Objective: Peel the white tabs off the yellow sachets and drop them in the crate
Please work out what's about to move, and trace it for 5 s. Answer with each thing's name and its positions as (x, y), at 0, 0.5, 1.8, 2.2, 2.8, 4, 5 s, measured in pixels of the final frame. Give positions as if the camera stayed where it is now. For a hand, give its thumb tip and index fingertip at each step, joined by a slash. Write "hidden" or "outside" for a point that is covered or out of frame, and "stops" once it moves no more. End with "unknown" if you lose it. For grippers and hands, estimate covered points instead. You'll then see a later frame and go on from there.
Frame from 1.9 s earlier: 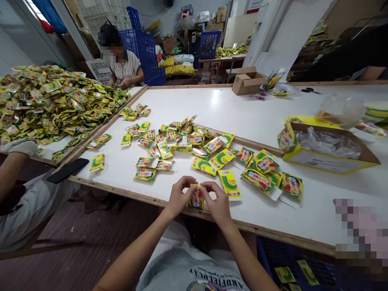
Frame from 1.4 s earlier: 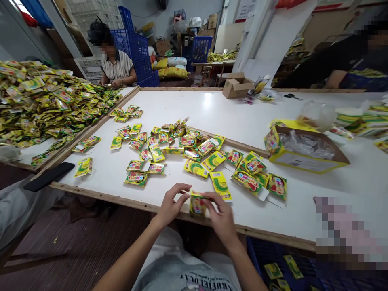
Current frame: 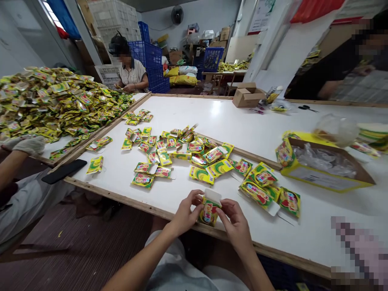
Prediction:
yellow-green sachet: (201, 175) (201, 175) (201, 175) (203, 176) (206, 199) (194, 206) hidden
left hand: (204, 206)/(204, 195) (209, 203)/(210, 201) (207, 198)/(210, 198) (194, 172)/(190, 165) (205, 192)/(199, 183) (196, 190)/(196, 190) (154, 168)/(151, 159)
right hand: (218, 208)/(221, 202) (216, 201)/(213, 200) (216, 202)/(213, 201) (308, 250)/(303, 241) (214, 198)/(218, 192) (199, 192)/(199, 192) (240, 223)/(240, 221)

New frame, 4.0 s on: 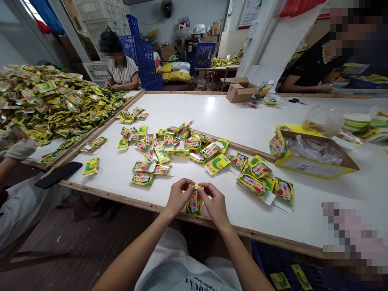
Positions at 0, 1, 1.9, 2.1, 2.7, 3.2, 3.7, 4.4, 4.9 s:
yellow-green sachet: (142, 167) (145, 163) (201, 203) (201, 204) (202, 202) (234, 213) hidden hidden hidden
yellow-green sachet: (254, 187) (254, 187) (254, 187) (254, 187) (254, 187) (254, 187) (242, 182) (201, 203) (200, 203)
left hand: (195, 185)/(195, 185) (152, 166)/(149, 157) (201, 189)/(201, 184) (202, 191)/(201, 190) (202, 188)/(201, 188) (204, 195)/(204, 184) (201, 193)/(202, 191) (203, 194)/(203, 191) (201, 191)/(202, 189)
right hand: (199, 187)/(198, 186) (239, 214)/(238, 212) (208, 188)/(207, 188) (207, 192)/(205, 191) (206, 187)/(205, 189) (242, 206)/(238, 205) (252, 195)/(251, 194) (209, 193)/(206, 193) (207, 192)/(205, 192)

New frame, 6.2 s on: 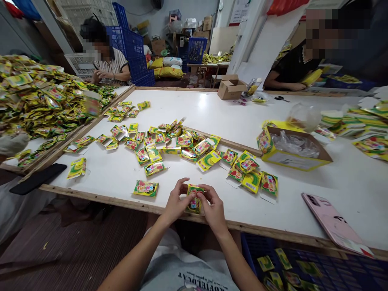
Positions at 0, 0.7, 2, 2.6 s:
yellow-green sachet: (248, 164) (251, 164) (192, 200) (192, 201)
left hand: (195, 194)/(190, 181) (192, 193)/(193, 190) (191, 191)/(189, 181) (193, 186)/(192, 186)
right hand: (200, 193)/(199, 188) (246, 166)/(256, 164) (197, 187)/(197, 182) (197, 187)/(195, 187)

